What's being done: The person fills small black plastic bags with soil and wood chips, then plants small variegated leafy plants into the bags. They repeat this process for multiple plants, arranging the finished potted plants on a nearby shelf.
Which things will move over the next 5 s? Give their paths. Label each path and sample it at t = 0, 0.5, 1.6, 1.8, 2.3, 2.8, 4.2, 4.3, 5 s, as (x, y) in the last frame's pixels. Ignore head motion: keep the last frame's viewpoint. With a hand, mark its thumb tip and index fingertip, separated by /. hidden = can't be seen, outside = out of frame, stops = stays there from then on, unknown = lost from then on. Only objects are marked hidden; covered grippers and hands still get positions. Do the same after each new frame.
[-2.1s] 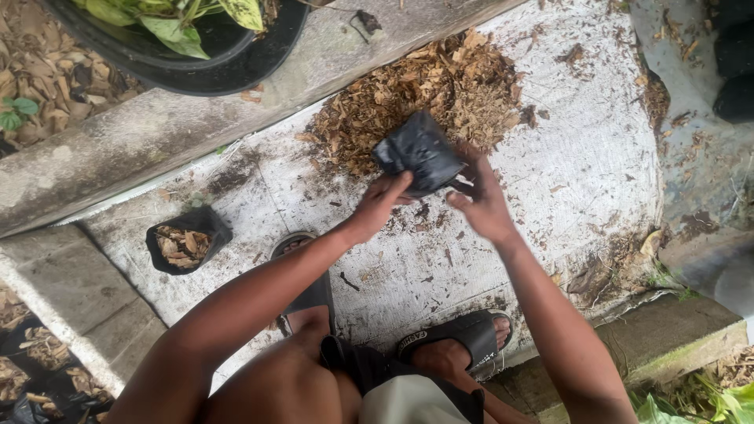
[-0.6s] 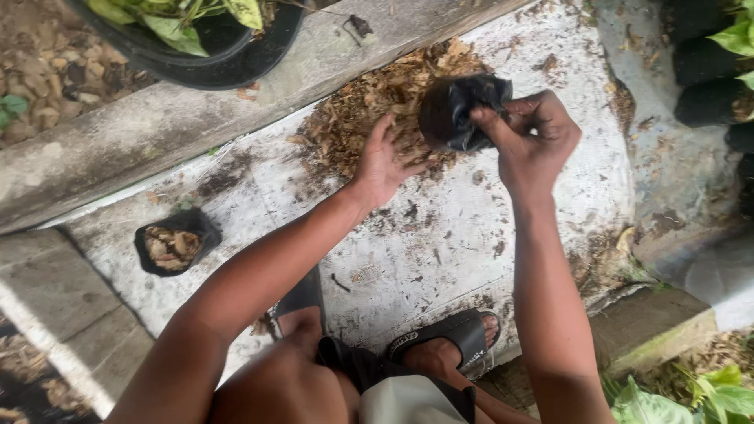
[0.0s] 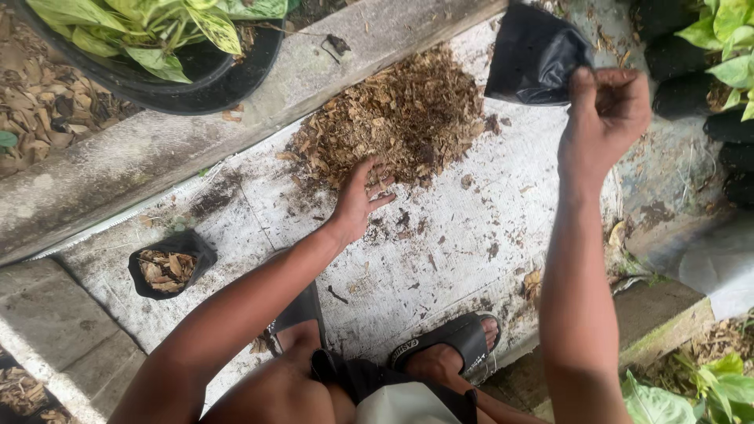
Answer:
black plastic planting bag: (536, 59) (420, 164) hidden hidden hidden hidden hidden hidden hidden
small black plastic bag with wood chips: (170, 265) (170, 265) (170, 265) (170, 265) (170, 265) (170, 265) (170, 265) (170, 265) (264, 235)
pile of soil and wood chips: (391, 121) (391, 121) (385, 119) (395, 123) (431, 95) (422, 112) stops
left hand: (371, 159)/(376, 154) (359, 197)/(325, 163) (270, 315)/(264, 290) (349, 168)/(307, 146) (427, 129)/(408, 99) (417, 156)/(378, 119) (294, 235)/(280, 214) (275, 258)/(265, 240) (252, 258)/(235, 229)
right hand: (562, 81)/(566, 85) (445, 158)/(449, 153) (434, 136)/(478, 40) (479, 77)/(514, 54) (479, 115)/(499, 89) (485, 157)/(486, 139) (421, 168)/(408, 158) (416, 155)/(406, 145) (377, 182)/(367, 171)

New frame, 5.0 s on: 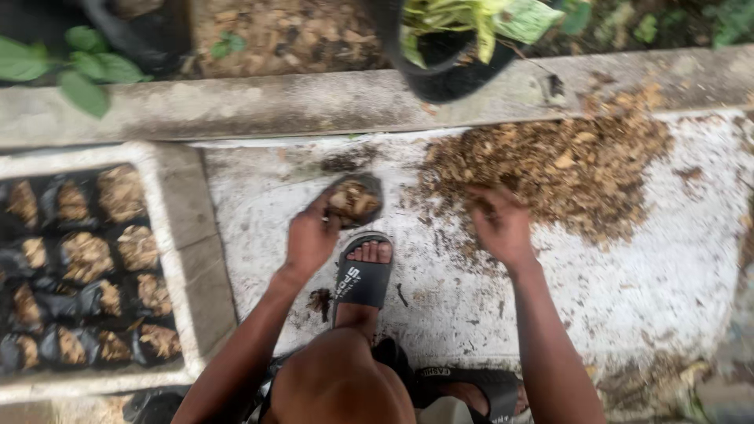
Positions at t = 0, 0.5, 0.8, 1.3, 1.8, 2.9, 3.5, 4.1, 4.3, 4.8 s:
small black plastic bag with wood chips: (353, 200) (491, 195) (497, 195) (487, 190) (486, 199) (479, 198) (488, 205) (486, 206) (482, 209) (493, 217)
left hand: (332, 215)/(332, 183) (483, 222)/(489, 174) (487, 227)/(504, 168) (483, 220)/(492, 165) (479, 225)/(477, 166) (454, 226)/(459, 167) (463, 223)/(470, 173) (457, 163)/(472, 143) (414, 58)/(420, 30) outside
right hand: (477, 202)/(472, 188) (495, 206)/(498, 193) (489, 224)/(505, 213) (505, 208)/(508, 200) (524, 197)/(522, 193) (492, 215)/(496, 212) (561, 209)/(550, 193) (486, 227)/(479, 211) (497, 221)/(486, 213) (505, 227)/(501, 220)

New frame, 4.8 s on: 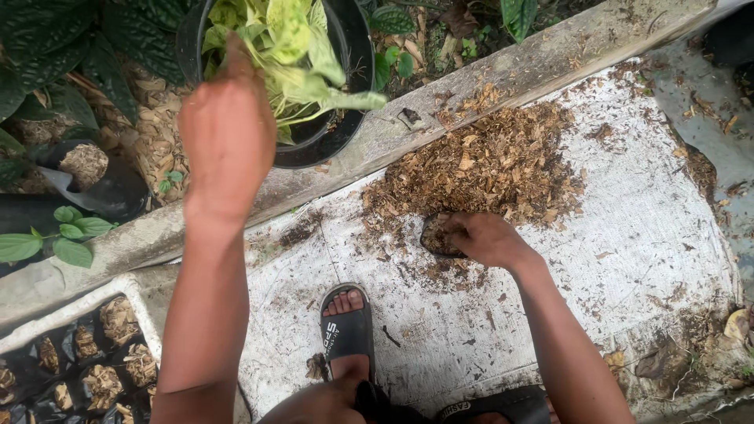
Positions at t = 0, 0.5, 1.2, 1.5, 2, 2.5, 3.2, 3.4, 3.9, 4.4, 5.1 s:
variegated leafy plant cutting: (300, 77) (435, 140) (421, 165) (408, 174) (397, 189) (407, 231) (431, 267) (435, 270) (432, 260) (429, 261) (429, 255)
left hand: (242, 82)/(243, 65) (397, 149)/(403, 165) (446, 203)/(441, 180) (433, 214)/(434, 183) (424, 215)/(425, 177) (403, 225)/(414, 198) (421, 245)/(444, 232) (430, 251)/(450, 237) (423, 241)/(445, 220) (425, 235)/(450, 226) (427, 233)/(440, 216)
right hand: (451, 239)/(450, 235) (438, 206)/(440, 193) (444, 206)/(448, 192) (443, 217)/(431, 185) (450, 236)/(420, 202) (465, 253)/(469, 237) (456, 254)/(460, 249) (464, 239)/(459, 227) (455, 237)/(452, 227) (485, 218)/(487, 201) (464, 245)/(468, 215)

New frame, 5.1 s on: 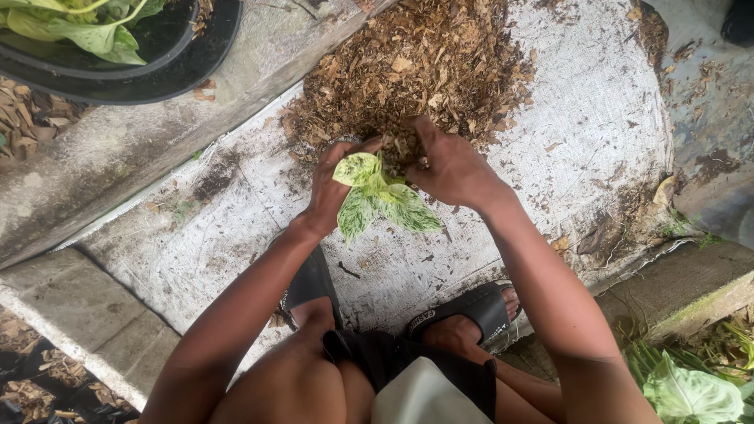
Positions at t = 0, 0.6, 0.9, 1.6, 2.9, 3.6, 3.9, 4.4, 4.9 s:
small black plastic bag with wood chips: (390, 159) (388, 164) (388, 196) (385, 170) (380, 158) (387, 155) (379, 166) (380, 184) (384, 181)
variegated leafy plant cutting: (376, 192) (376, 167) (372, 166) (374, 144) (360, 132) (365, 123) (361, 127) (377, 148) (377, 139)
left hand: (368, 167)/(379, 144) (379, 177)/(376, 151) (381, 175)/(372, 158) (385, 164)/(360, 145) (368, 155)/(365, 142) (349, 162)/(359, 137) (366, 158)/(360, 138) (367, 160)/(363, 140) (375, 161)/(366, 133)
right hand: (413, 176)/(412, 135) (408, 152)/(401, 143) (390, 196)/(397, 166) (404, 162)/(402, 147) (420, 124)/(412, 108) (438, 157)/(442, 128) (385, 153)/(395, 131) (381, 195)/(386, 174) (405, 197)/(426, 194)

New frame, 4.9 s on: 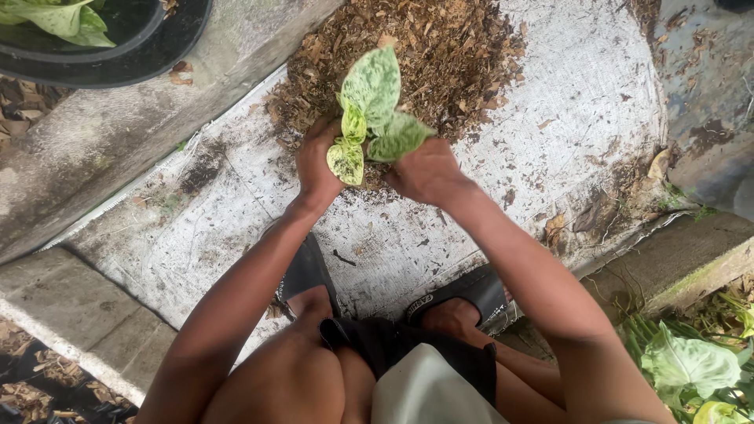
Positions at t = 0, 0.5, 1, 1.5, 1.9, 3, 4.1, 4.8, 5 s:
small black plastic bag with wood chips: (375, 165) (359, 157) (371, 143) (372, 135) (369, 144) (380, 157) (372, 135) (383, 134) (384, 141)
variegated leafy plant cutting: (365, 121) (341, 129) (377, 117) (345, 105) (351, 106) (376, 121) (386, 105) (410, 118) (404, 123)
left hand: (364, 144)/(353, 115) (357, 154)/(339, 132) (370, 144)/(336, 118) (359, 137)/(344, 127) (364, 140)/(343, 114) (374, 148)/(353, 109) (361, 132)/(362, 93) (364, 131)/(341, 98) (376, 132)/(370, 115)
right hand: (397, 180)/(418, 176) (413, 118)/(411, 55) (416, 125)/(428, 75) (446, 140)/(436, 128) (389, 141)/(385, 118) (382, 188)/(400, 169) (365, 165)/(367, 121) (400, 162)/(403, 144) (398, 155)/(410, 131)

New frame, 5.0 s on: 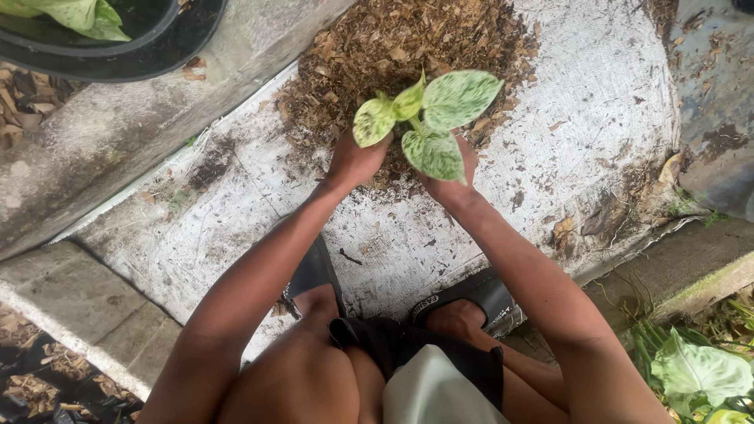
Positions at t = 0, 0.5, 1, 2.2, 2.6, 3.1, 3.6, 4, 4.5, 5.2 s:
small black plastic bag with wood chips: (398, 135) (407, 131) (420, 119) (418, 120) (418, 111) (423, 109) (420, 109) (415, 110) (421, 108) (435, 118)
variegated leafy plant cutting: (419, 118) (414, 116) (422, 108) (392, 114) (386, 103) (387, 91) (388, 102) (382, 108) (393, 110) (412, 121)
left hand: (390, 126)/(385, 109) (408, 117)/(399, 96) (454, 127)/(408, 80) (404, 129)/(396, 98) (411, 122)/(411, 110) (406, 105)/(407, 94) (413, 117)/(407, 91) (395, 118)/(404, 117) (403, 115)/(422, 120) (412, 129)/(400, 84)
right hand: (412, 150)/(425, 126) (415, 135)/(420, 135) (469, 136)/(456, 94) (471, 111)/(459, 87) (447, 121)/(449, 91) (467, 110)/(455, 84) (464, 105)/(478, 82) (454, 120)/(451, 103) (456, 97)/(454, 94) (455, 112)/(457, 107)

